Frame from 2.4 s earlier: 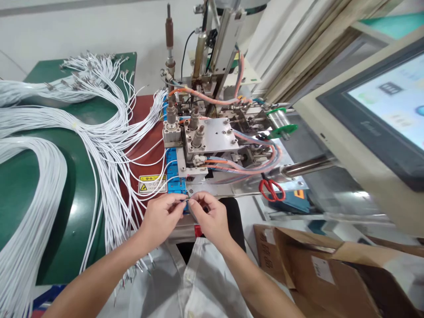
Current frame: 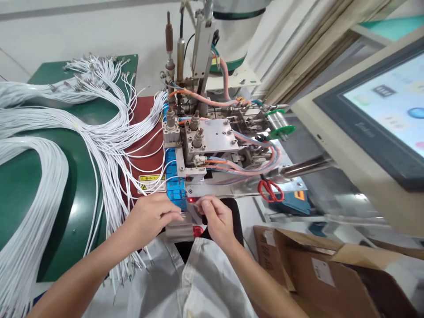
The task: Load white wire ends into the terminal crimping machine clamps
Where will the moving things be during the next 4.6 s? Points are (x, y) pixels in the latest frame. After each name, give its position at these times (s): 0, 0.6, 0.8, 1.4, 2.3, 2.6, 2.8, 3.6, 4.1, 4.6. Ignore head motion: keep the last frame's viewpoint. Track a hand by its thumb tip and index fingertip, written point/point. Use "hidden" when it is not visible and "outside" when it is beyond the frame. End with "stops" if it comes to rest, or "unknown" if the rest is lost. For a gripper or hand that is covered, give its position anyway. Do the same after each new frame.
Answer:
white cable with stripped end: (179, 213) (170, 215) (175, 207) (175, 198) (177, 201) (178, 199) (179, 201) (177, 195) (177, 195) (170, 178)
white cable with stripped end: hidden hidden hidden hidden hidden hidden hidden (170, 224) (170, 225) (179, 201)
left hand: (179, 214)/(181, 217) (172, 220)/(178, 212) (172, 206)/(179, 209) (175, 199)/(177, 200) (176, 201)/(178, 204) (176, 201)/(179, 203) (177, 202)/(181, 203) (168, 196)/(173, 198) (167, 197)/(173, 200) (178, 200)/(185, 201)
right hand: (204, 200)/(197, 207) (182, 212)/(178, 217) (187, 204)/(180, 206) (184, 196)/(182, 202) (186, 201)/(183, 207) (188, 199)/(186, 202) (189, 199)/(187, 204) (190, 194)/(190, 199) (190, 193)/(190, 200) (187, 198)/(187, 205)

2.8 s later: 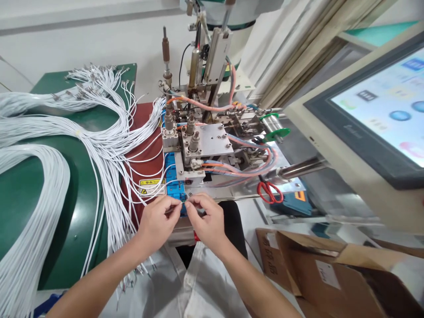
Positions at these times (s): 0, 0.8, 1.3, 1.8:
white cable with stripped end: (179, 204) (178, 199) (178, 199) (170, 182)
white cable with stripped end: hidden (171, 228) (171, 228) (179, 204)
left hand: (178, 206)/(181, 207) (168, 200)/(174, 202) (167, 200)/(173, 203) (178, 203)/(185, 204)

